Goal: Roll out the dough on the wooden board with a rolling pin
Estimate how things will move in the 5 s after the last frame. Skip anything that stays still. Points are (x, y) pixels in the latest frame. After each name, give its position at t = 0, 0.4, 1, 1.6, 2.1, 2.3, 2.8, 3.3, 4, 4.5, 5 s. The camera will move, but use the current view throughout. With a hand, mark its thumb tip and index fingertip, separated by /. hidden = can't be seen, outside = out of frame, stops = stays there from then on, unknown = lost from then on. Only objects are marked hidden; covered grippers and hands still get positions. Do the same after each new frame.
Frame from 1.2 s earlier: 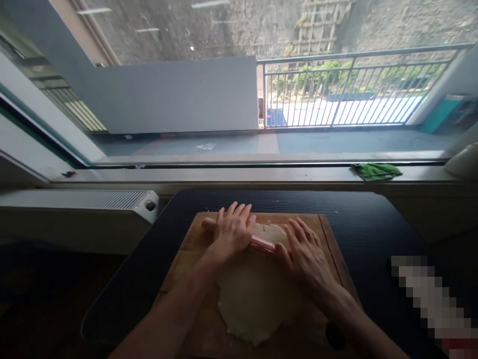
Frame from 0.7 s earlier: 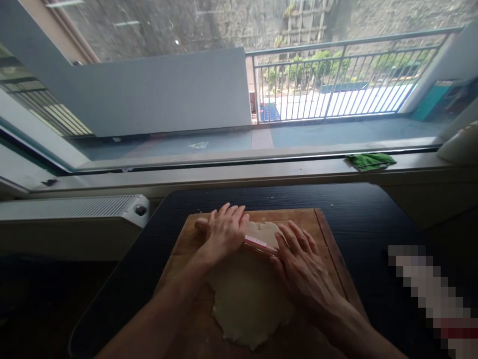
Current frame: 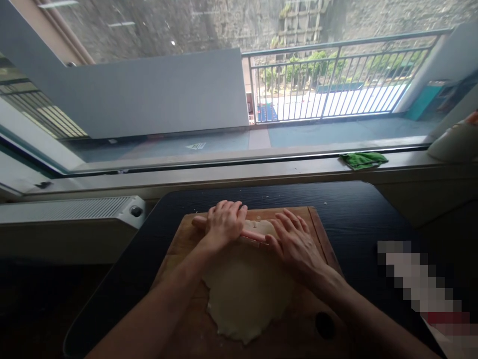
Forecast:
wooden rolling pin: (236, 232) (235, 231) (240, 236) (241, 239) (235, 266) (240, 236) (216, 268) (204, 287) (209, 284) (253, 247) (246, 263)
left hand: (245, 208)/(243, 206) (244, 209)/(243, 206) (282, 209)/(278, 201) (279, 213)/(275, 206) (271, 256)/(272, 236) (275, 207)/(271, 204) (224, 264)/(225, 242) (214, 289)/(216, 261) (211, 297)/(224, 270) (253, 228)/(250, 216) (249, 260)/(245, 234)
right hand: (271, 236)/(271, 223) (277, 237)/(272, 232) (316, 246)/(310, 230) (316, 251)/(312, 230) (319, 252)/(313, 232) (309, 255)/(301, 235) (272, 274)/(271, 249) (252, 279)/(255, 246) (272, 286)/(259, 264) (291, 245)/(289, 231) (284, 254)/(286, 231)

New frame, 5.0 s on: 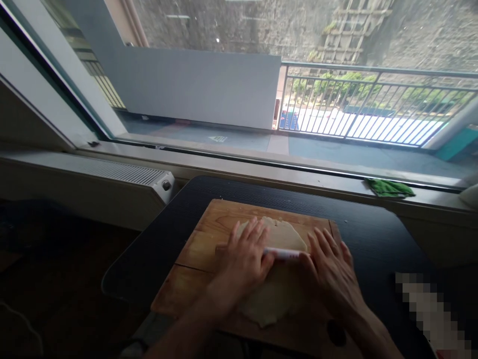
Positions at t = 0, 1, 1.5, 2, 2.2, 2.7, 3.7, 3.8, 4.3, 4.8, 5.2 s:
wooden rolling pin: (267, 254) (276, 255) (267, 267) (266, 247) (271, 269) (269, 247) (277, 271) (276, 262) (275, 267) (276, 241) (279, 265)
left hand: (273, 252)/(271, 228) (266, 240)/(263, 225) (255, 258)/(254, 244) (258, 240)/(259, 229) (259, 266)/(257, 241) (260, 237)/(257, 227) (267, 279)/(259, 249) (266, 263)/(258, 241) (264, 273)/(261, 250) (265, 233)/(259, 230) (264, 273)/(262, 249)
right hand: (305, 255)/(308, 235) (306, 261)/(308, 251) (307, 274)/(312, 248) (298, 242)/(299, 232) (306, 288)/(314, 256) (296, 239)/(296, 232) (300, 279)/(312, 250) (297, 264)/(305, 241) (300, 278)/(302, 253) (292, 230)/(291, 230) (297, 272)/(303, 246)

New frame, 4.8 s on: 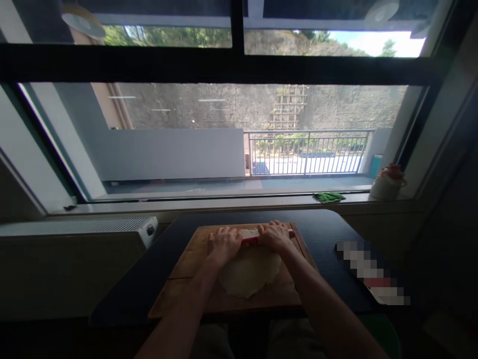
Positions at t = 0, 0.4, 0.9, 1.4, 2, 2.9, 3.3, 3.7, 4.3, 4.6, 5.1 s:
wooden rolling pin: (251, 239) (254, 250) (252, 247) (250, 238) (256, 249) (256, 261) (254, 284) (250, 270) (252, 256) (251, 274) (250, 253)
left hand: (241, 232)/(238, 236) (243, 256)/(240, 244) (242, 249)/(239, 244) (238, 231)/(237, 232) (237, 239)/(236, 247) (243, 235)/(242, 233) (251, 266)/(251, 255) (241, 247)/(239, 240) (236, 235)/(235, 234) (239, 260)/(239, 252) (235, 232)/(234, 230)
right hand: (259, 225)/(262, 230) (265, 249)/(269, 235) (264, 241)/(266, 234) (258, 223)/(261, 229) (269, 234)/(271, 242) (258, 233)/(261, 230) (266, 265)/(265, 259) (262, 251)/(264, 251) (259, 235)/(262, 234) (263, 256)/(262, 247) (259, 230)/(262, 229)

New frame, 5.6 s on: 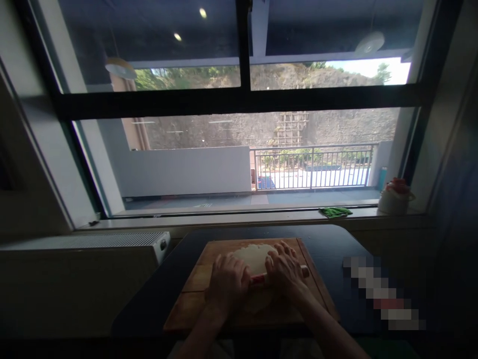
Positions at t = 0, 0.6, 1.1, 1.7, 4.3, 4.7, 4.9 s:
wooden rolling pin: (258, 281) (260, 282) (259, 263) (258, 255) (258, 250) (259, 256) (257, 263)
left hand: (247, 267)/(247, 267) (245, 268)/(244, 273) (242, 243)/(241, 249) (241, 237)/(239, 242) (245, 243)/(241, 244) (245, 248)/(241, 250) (246, 262)/(243, 254)
right hand: (269, 256)/(269, 257) (267, 262)/(267, 260) (264, 237)/(265, 240) (263, 233)/(265, 237) unknown

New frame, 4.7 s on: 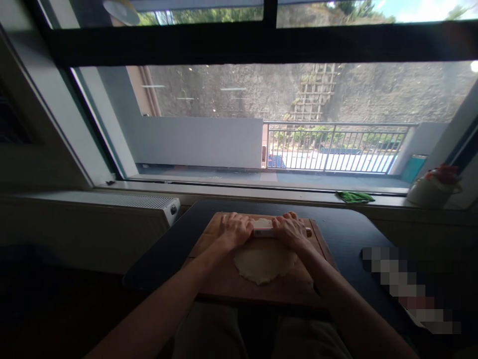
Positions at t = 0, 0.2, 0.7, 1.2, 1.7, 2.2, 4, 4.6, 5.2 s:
wooden rolling pin: (267, 231) (265, 239) (264, 225) (296, 233) (295, 230) (273, 250) (289, 249) (287, 245) (293, 240)
flat sheet of dough: (264, 251) (264, 251) (264, 251) (262, 246) (264, 241) (230, 259) stops
left hand: (253, 222)/(249, 223) (253, 237)/(250, 228) (267, 231)/(266, 227) (269, 288)/(273, 268) (255, 263)/(257, 267) (232, 236)/(240, 233) (265, 230)/(263, 219) unknown
right hand: (274, 219)/(277, 224) (276, 232)/(278, 228) (275, 206)/(277, 216) (311, 217)/(311, 230) (308, 218)/(309, 228) (295, 232)/(297, 245) (290, 240)/(290, 241) (286, 244)/(287, 238) (309, 253)/(311, 252)

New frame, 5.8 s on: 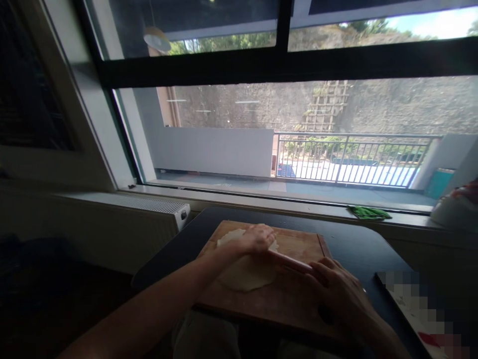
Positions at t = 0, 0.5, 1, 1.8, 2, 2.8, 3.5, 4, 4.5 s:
wooden rolling pin: (306, 269) (305, 268) (304, 254) (307, 251) (308, 265) (308, 271) (309, 262) (310, 255) (304, 271)
left hand: (274, 235)/(274, 236) (275, 252)/(273, 240) (280, 231)/(277, 226) (279, 223)/(277, 218) unknown
right hand: (311, 273)/(311, 276) (304, 265)/(306, 255) (301, 240)/(300, 244) (306, 252)/(310, 241) (307, 274)/(309, 256) (304, 276)/(306, 257) (303, 262)/(306, 250) (307, 248)/(308, 241) (305, 285)/(301, 262)

